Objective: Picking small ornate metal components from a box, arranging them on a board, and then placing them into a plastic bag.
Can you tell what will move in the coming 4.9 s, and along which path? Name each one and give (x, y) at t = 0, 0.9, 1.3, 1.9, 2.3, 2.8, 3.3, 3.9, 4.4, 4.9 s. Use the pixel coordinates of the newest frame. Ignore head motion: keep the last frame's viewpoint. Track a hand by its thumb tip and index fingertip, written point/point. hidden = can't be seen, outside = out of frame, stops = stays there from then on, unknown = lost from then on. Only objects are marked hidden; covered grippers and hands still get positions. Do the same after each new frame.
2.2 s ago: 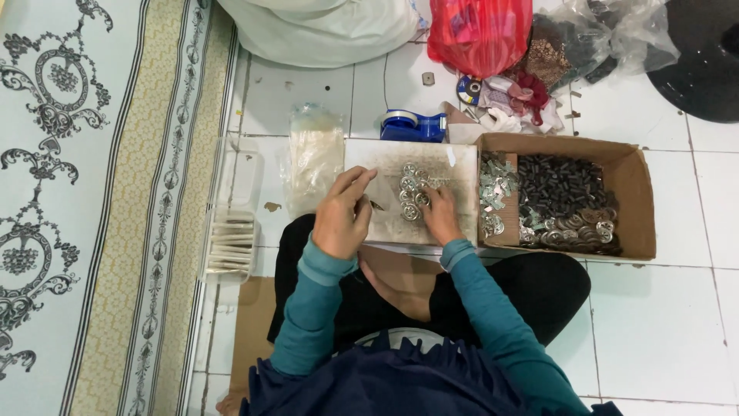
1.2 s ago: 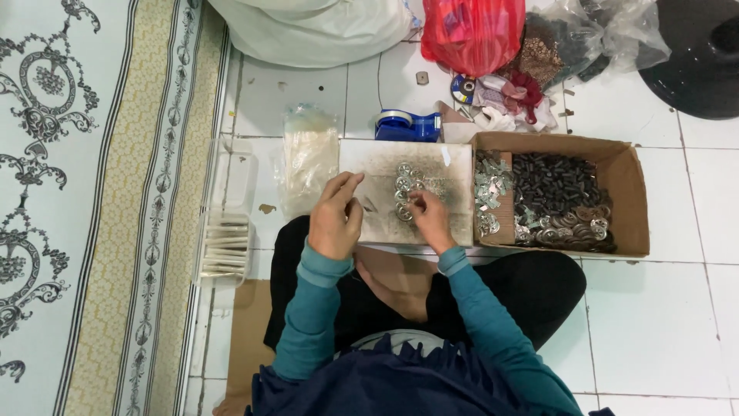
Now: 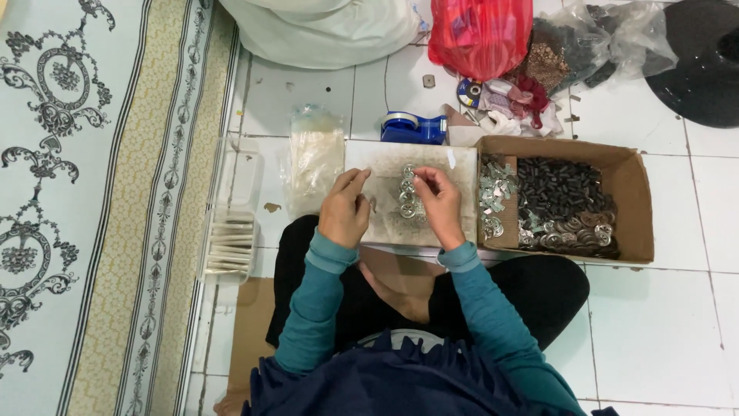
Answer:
small clear plastic bag: (379, 199) (392, 193) (395, 199) (385, 203) (389, 193) (391, 198) (391, 198) (389, 200) (395, 196) (394, 192)
round ornate metal piece: hidden (426, 186) (393, 196) hidden hidden hidden hidden hidden hidden hidden
round ornate metal piece: hidden hidden hidden (408, 199) (411, 208) (423, 195) (385, 199) hidden hidden hidden
round ornate metal piece: hidden hidden hidden hidden hidden hidden hidden (433, 194) (418, 180) (390, 193)
left hand: (360, 199)/(368, 170) (377, 194)/(383, 165) (380, 201)/(386, 174) (371, 205)/(377, 180) (372, 198)/(379, 167) (378, 202)/(384, 175) (376, 200)/(382, 172) (376, 201)/(382, 174) (384, 197)/(388, 169) (379, 194)/(383, 162)
right hand: (414, 180)/(415, 172) (431, 189)/(434, 188) (405, 183)/(409, 175) (415, 204)/(404, 193) (414, 203)/(406, 193) (417, 195)/(424, 193) (420, 175)/(425, 171) (428, 194)/(433, 188) (426, 179)/(428, 172) (418, 176)/(415, 167)

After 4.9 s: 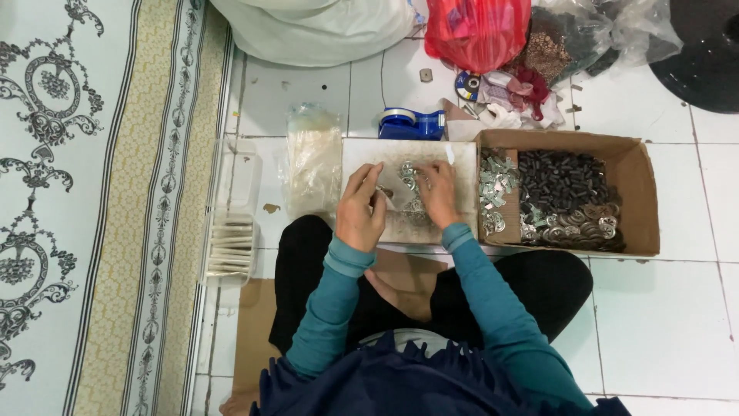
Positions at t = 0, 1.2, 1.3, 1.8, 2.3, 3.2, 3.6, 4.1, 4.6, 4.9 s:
small clear plastic bag: (391, 192) (393, 195) (389, 195) (397, 195) (407, 194) (393, 195) (400, 191) (401, 194) (387, 195) (396, 195)
round ornate metal piece: hidden hidden (411, 172) (411, 172) (411, 172) (407, 172) (414, 176) (430, 183) (388, 198) hidden
left hand: (376, 194)/(379, 162) (378, 192)/(381, 163) (373, 196)/(374, 165) (384, 195)/(388, 162) (393, 193)/(398, 160) (377, 196)/(380, 166) (385, 193)/(389, 159) (386, 194)/(389, 165) (370, 192)/(371, 160) (379, 193)/(384, 159)
right hand: (417, 173)/(414, 165) (401, 180)/(405, 166) (415, 165)/(414, 154) (418, 182)/(425, 167) (442, 173)/(444, 168) (410, 187)/(399, 171) (416, 192)/(410, 183) (442, 183)/(440, 164) (420, 194)/(406, 163) (396, 193)/(398, 180)

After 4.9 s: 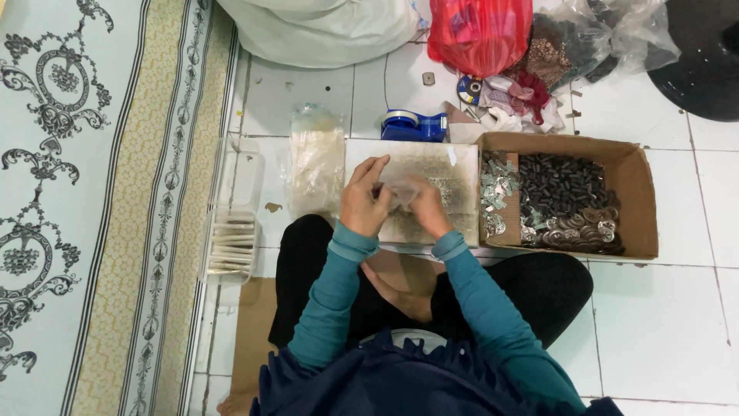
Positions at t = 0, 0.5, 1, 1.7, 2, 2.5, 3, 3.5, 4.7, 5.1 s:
small clear plastic bag: (397, 191) (411, 171) (413, 146) (409, 213) (409, 220) (407, 219) (406, 219) (408, 211) stops
left hand: (381, 187)/(386, 154) (362, 187)/(365, 165) (354, 194)/(355, 175) (399, 210)/(403, 197) (397, 212)/(404, 194) (396, 211)/(400, 191) (391, 235)/(399, 218) (383, 241)/(403, 227) (391, 247)/(405, 236) (391, 246)/(406, 236)
right hand: (396, 190)/(399, 178) (427, 163)/(425, 162) (427, 147)/(424, 143) (416, 229)/(410, 224) (446, 217)/(433, 201) (423, 207)/(415, 192) (433, 235)/(416, 222) (433, 251)/(408, 230) (392, 256)/(386, 248) (387, 261)/(385, 260)

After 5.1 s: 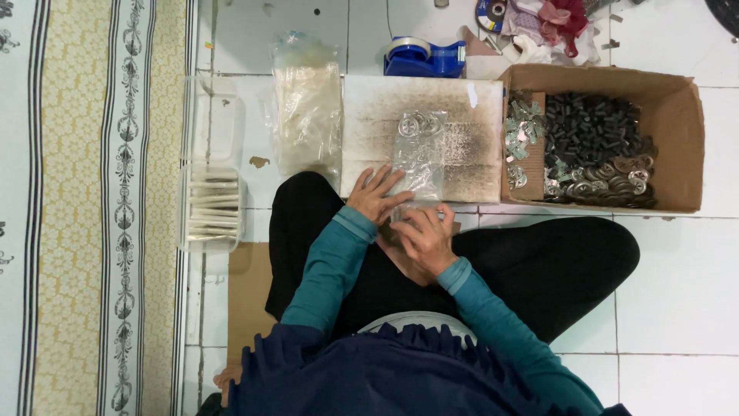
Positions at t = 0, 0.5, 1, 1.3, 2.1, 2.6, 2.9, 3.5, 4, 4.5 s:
small clear plastic bag: (419, 162) (421, 174) (418, 181) (419, 181) (424, 153) (425, 151) (425, 151) (425, 148) stops
left hand: (398, 205)/(416, 194) (397, 203)/(415, 178) (376, 202)/(419, 177) (403, 208)/(416, 196) (403, 155)/(397, 143) (410, 157)/(423, 145) (431, 187)/(429, 152) (420, 184)/(429, 159) (415, 176)/(417, 166) (410, 147)/(400, 152)
right hand: (396, 225)/(394, 224) (452, 219)/(437, 184) (445, 218)/(426, 176) (438, 217)/(424, 196) (451, 166)/(442, 158) (443, 164)/(435, 147) (442, 166)/(436, 148) (428, 176)/(433, 155) (440, 172)/(444, 169) (441, 149)/(449, 151)

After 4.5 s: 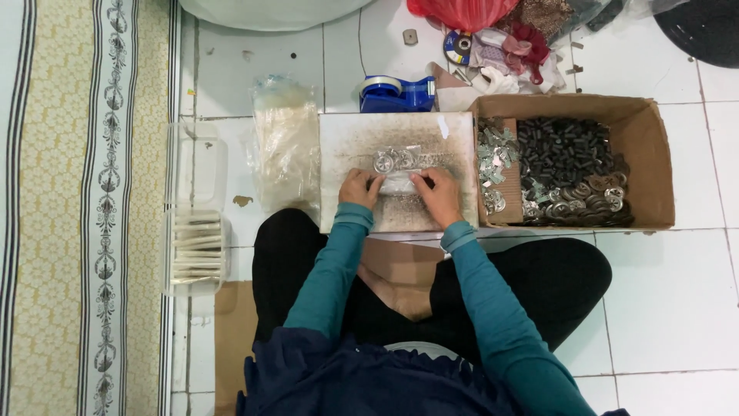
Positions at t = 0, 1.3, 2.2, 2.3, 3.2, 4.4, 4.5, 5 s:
small clear plastic bag: (397, 171) (398, 170) (396, 164) (397, 164) (400, 159) (409, 159) (409, 157) (403, 161)
left hand: (383, 176)/(375, 181) (392, 189)/(388, 186) (375, 178)/(365, 180) (376, 178)/(365, 180) (379, 173)/(380, 174) (381, 167)/(383, 171) (382, 167)/(384, 169) (384, 171)/(376, 172)
right hand: (412, 177)/(420, 178) (404, 198)/(407, 187) (411, 179)/(422, 180) (411, 180)/(422, 177) (416, 174)/(421, 174) (420, 179)/(423, 173) (421, 176)/(423, 171) (419, 172)/(425, 171)

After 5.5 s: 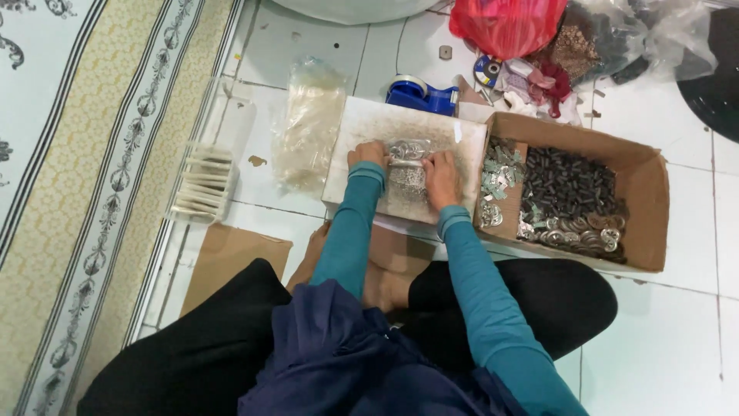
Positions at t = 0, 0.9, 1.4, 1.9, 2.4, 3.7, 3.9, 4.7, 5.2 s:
small clear plastic bag: (408, 153) (410, 150) (409, 144) (403, 146) (398, 145) (394, 154) (392, 154) (389, 160) (386, 161)
left hand: (387, 158)/(384, 159) (391, 175)/(387, 172) (402, 175)/(408, 148) (399, 182)/(402, 152) (396, 175)/(396, 152) (381, 182)/(393, 162) (382, 182)/(393, 162) (376, 191)/(385, 169) (381, 197)/(387, 172)
right hand: (424, 159)/(429, 162) (422, 190)/(421, 161) (425, 178)/(421, 154) (417, 180)/(414, 158) (413, 175)/(409, 157) (405, 167)/(403, 168) (403, 165)/(403, 167) (401, 171)/(400, 170) (393, 171)/(398, 167)

